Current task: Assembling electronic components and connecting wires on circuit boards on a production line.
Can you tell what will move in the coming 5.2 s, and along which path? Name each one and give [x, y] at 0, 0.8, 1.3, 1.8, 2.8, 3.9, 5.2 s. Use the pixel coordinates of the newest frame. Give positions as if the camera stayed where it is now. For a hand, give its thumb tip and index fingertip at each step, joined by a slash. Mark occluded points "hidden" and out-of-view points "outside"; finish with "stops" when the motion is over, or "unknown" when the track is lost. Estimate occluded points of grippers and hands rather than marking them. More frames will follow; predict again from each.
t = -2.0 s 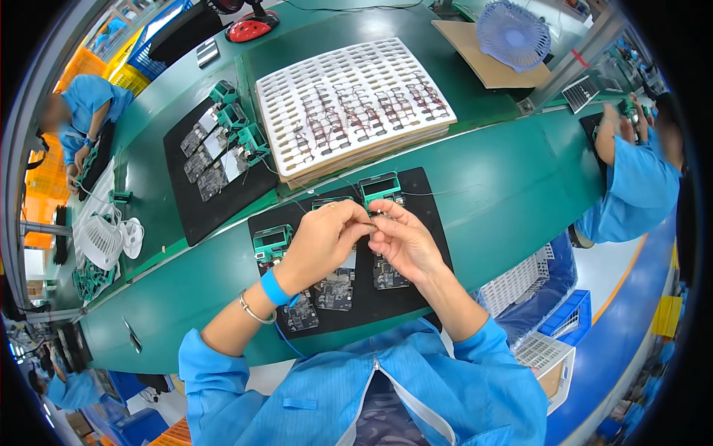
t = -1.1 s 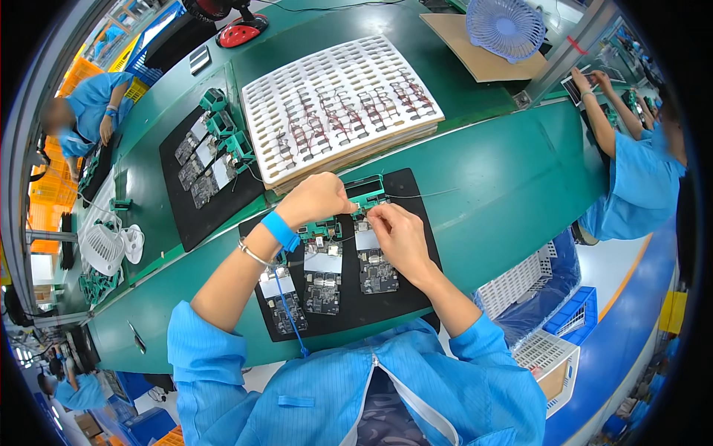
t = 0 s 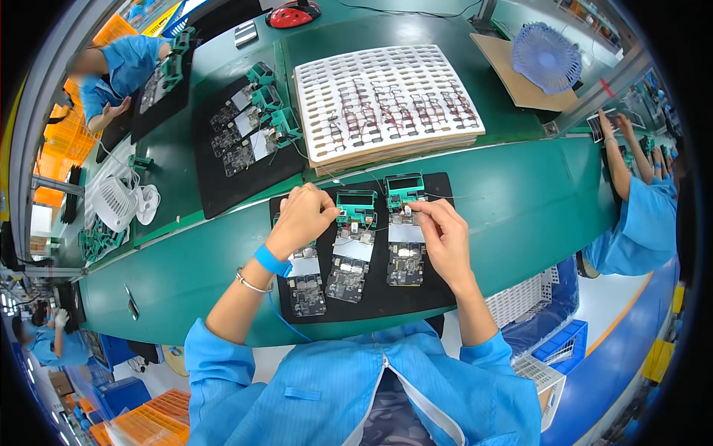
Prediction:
black foam tray with three circuit boards: [365, 248] [365, 248] [365, 248] [472, 234] [541, 205] stops
black foam tray with three circuit boards: [164, 84] [164, 84] [164, 84] [164, 84] [206, 122] [217, 149] [370, 270]
black foam tray with three circuit boards: [247, 143] [247, 143] [247, 143] [247, 143] [247, 143] [262, 135] [364, 212]
left hand: [334, 213]/[328, 215] [278, 241]/[275, 244] [267, 265]/[268, 256] [413, 252]/[411, 247] [183, 180]/[176, 187] [200, 205]/[194, 211] [288, 291]/[267, 265]
right hand: [420, 214]/[412, 204] [353, 231]/[341, 209] [402, 235]/[398, 232] [541, 289]/[536, 290] [494, 306]/[497, 311] [276, 170]/[277, 180] [459, 211]/[451, 217]

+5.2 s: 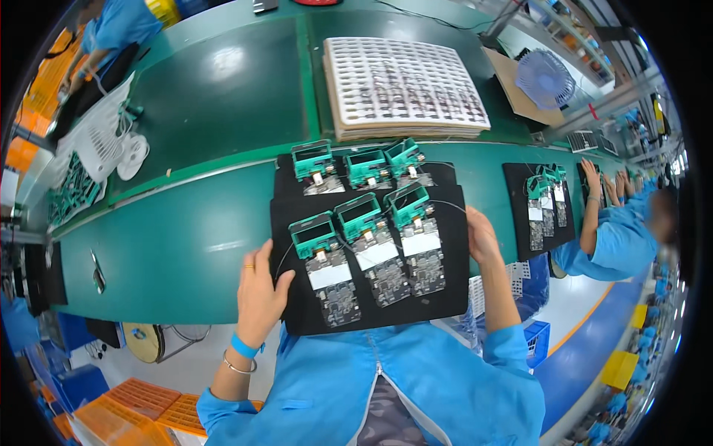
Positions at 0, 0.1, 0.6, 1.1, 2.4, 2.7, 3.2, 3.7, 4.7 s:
black foam tray with three circuit boards: [371, 260] [367, 257] [361, 247] stops
bunch of small wired speakers: hidden hidden hidden hidden [353, 86] [344, 148] [298, 229] [296, 230] [340, 226]
left hand: [287, 275]/[266, 242] [288, 258]/[270, 221] [318, 171]/[320, 145] [316, 228]/[325, 188] [287, 193]/[288, 174] [297, 174]/[299, 158] [285, 221]/[276, 231] [289, 221]/[268, 228] [332, 217]/[320, 218]
right hand: [462, 204]/[453, 209] [471, 211]/[466, 219] [503, 281]/[505, 274] [498, 259]/[498, 263] [359, 84]/[362, 88] [346, 141]/[349, 158] [305, 234]/[310, 242] [305, 235]/[306, 236] [348, 233]/[350, 238]

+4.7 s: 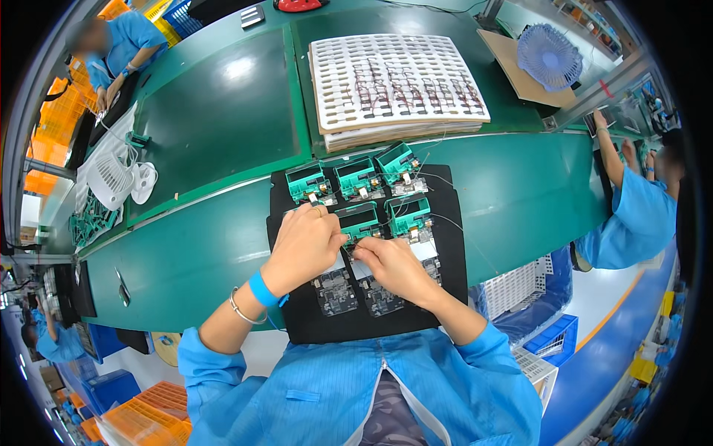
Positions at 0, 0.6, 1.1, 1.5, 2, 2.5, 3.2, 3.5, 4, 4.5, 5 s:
bunch of small wired speakers: [350, 245] [389, 245] [412, 251] [402, 235] [394, 235] [389, 241] [383, 232] hidden hidden hidden hidden
left hand: [342, 238]/[330, 239] [345, 240]/[335, 230] [410, 259]/[416, 268] [390, 228]/[387, 226] [384, 228]/[378, 228] [379, 231]/[373, 228] [373, 236]/[368, 219] [329, 242]/[325, 236] [329, 250]/[322, 249] [277, 248]/[271, 251] [300, 264]/[296, 262]
right hand: [358, 252]/[361, 255] [393, 242]/[381, 232] [415, 248]/[413, 238] [416, 247]/[419, 243] [405, 251]/[404, 250] [401, 251]/[397, 251] [402, 258]/[393, 229] [401, 238]/[392, 230] [385, 237]/[383, 235] [417, 215]/[415, 219] [318, 261]/[318, 260]

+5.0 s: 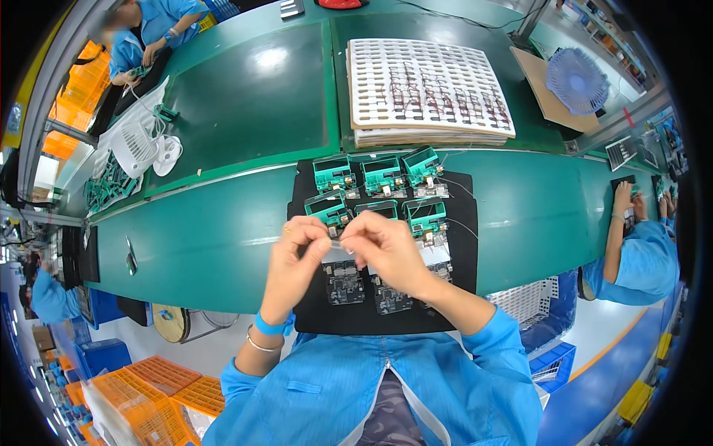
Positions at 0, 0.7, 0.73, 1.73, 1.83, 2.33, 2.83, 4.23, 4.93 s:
black foam tray with three circuit boards: [383, 265] [383, 265] [383, 265] [383, 265] [383, 265] [383, 265] [383, 265] [383, 265] [447, 270]
left hand: [328, 242]/[324, 240] [317, 252]/[313, 252] [317, 253]/[313, 254] [312, 256]/[306, 250] [337, 251]/[333, 245] [360, 233]/[357, 229] [356, 240]/[359, 235] [283, 246]/[276, 230] [362, 274]/[347, 236]
right hand: [348, 240]/[347, 239] [327, 245]/[321, 241] [326, 247]/[323, 246] [505, 301]/[506, 301] [521, 295]/[519, 299] [550, 286]/[546, 288] [392, 275]/[388, 266] [491, 264]/[486, 256] [533, 266]/[531, 257]

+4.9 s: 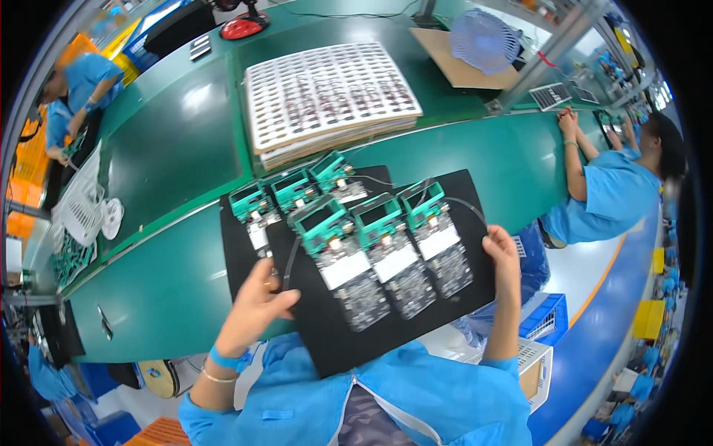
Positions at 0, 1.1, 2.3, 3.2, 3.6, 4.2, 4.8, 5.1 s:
black foam tray with three circuit boards: [388, 268] [517, 168] [517, 168] hidden hidden hidden hidden hidden
bunch of small wired speakers: hidden [315, 102] [269, 217] [258, 224] [267, 233] [287, 229] [298, 212] [297, 213]
left hand: [299, 291]/[281, 258] [257, 264]/[257, 255] [258, 211]/[265, 214] [248, 213]/[236, 223] [249, 215]/[236, 231] [244, 214]/[247, 212] [289, 205]/[276, 209] [287, 205]/[272, 207]
right hand: [484, 238]/[481, 230] [321, 92]/[325, 94] [283, 221]/[290, 229] [264, 232]/[274, 243] [273, 232]/[282, 242] [297, 223]/[294, 235] [302, 214]/[307, 225] [301, 215]/[309, 226]

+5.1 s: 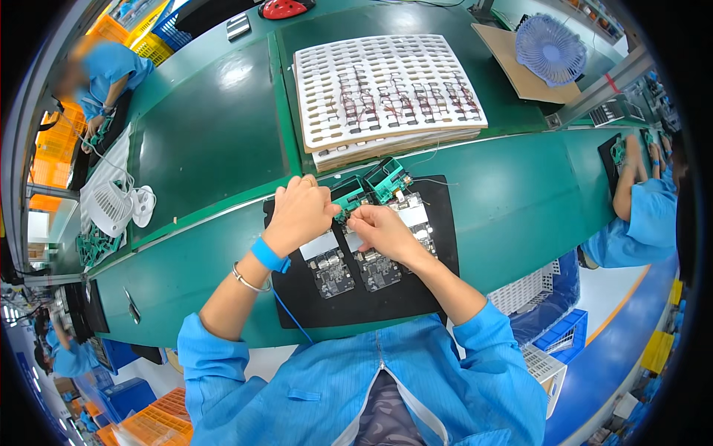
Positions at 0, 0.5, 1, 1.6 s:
bunch of small wired speakers: [344, 219] [404, 195] [435, 191] [390, 215]
left hand: [334, 209]/[318, 210] [366, 200]/[351, 168] [380, 223]/[388, 188] [385, 217]/[379, 215]
right hand: [349, 221]/[356, 233] [417, 182]/[407, 184] [449, 171]/[440, 173] [399, 218]/[395, 219]

